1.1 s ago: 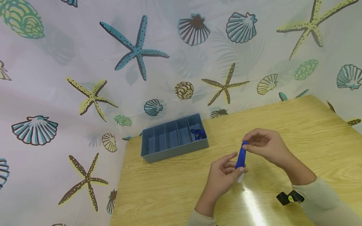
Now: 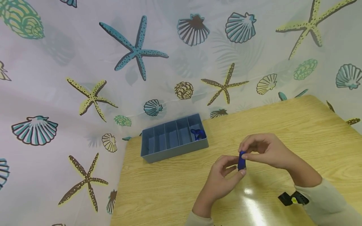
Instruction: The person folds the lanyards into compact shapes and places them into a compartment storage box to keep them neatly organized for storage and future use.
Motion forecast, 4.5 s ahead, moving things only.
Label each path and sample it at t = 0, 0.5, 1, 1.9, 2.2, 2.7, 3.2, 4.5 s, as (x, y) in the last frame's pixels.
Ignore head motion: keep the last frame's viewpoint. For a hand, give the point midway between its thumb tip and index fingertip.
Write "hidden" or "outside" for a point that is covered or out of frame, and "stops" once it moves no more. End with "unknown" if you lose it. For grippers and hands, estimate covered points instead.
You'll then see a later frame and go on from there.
left hand: (241, 163) (244, 166) stops

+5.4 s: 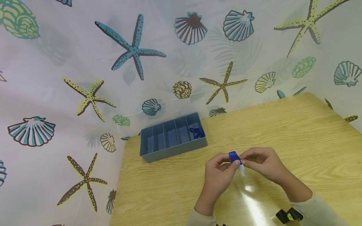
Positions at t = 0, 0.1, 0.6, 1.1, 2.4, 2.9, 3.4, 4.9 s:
blue lanyard with white clip: (236, 160) (236, 160) (234, 159) (232, 159) (231, 159) (231, 157) (233, 159) (227, 157)
left hand: (237, 158) (237, 158) (233, 157) (232, 157) (223, 152) (224, 153) (229, 154) (221, 153)
right hand: (240, 159) (240, 160) (237, 161) (236, 161) (234, 163) (234, 164) (236, 157) (235, 159)

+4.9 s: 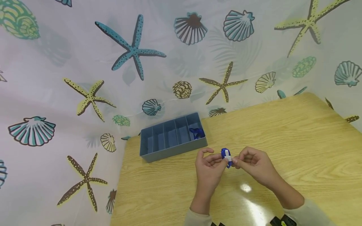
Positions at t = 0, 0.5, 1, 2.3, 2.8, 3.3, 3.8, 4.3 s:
blue lanyard with white clip: (227, 157) (218, 154) (210, 151) (198, 147) (200, 146) (200, 146) (197, 145) (190, 139)
left hand: (220, 153) (212, 151) (204, 149) (194, 145) (195, 144) (195, 145) (192, 143) (186, 138)
right hand: (235, 159) (227, 150) (224, 150) (205, 135) (200, 131) stops

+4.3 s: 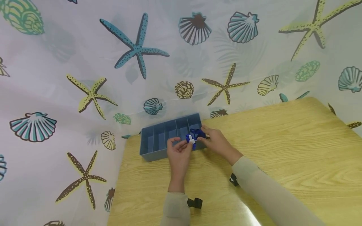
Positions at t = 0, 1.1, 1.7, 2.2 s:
blue lanyard with white clip: (191, 140) (184, 135) (185, 134) (183, 137)

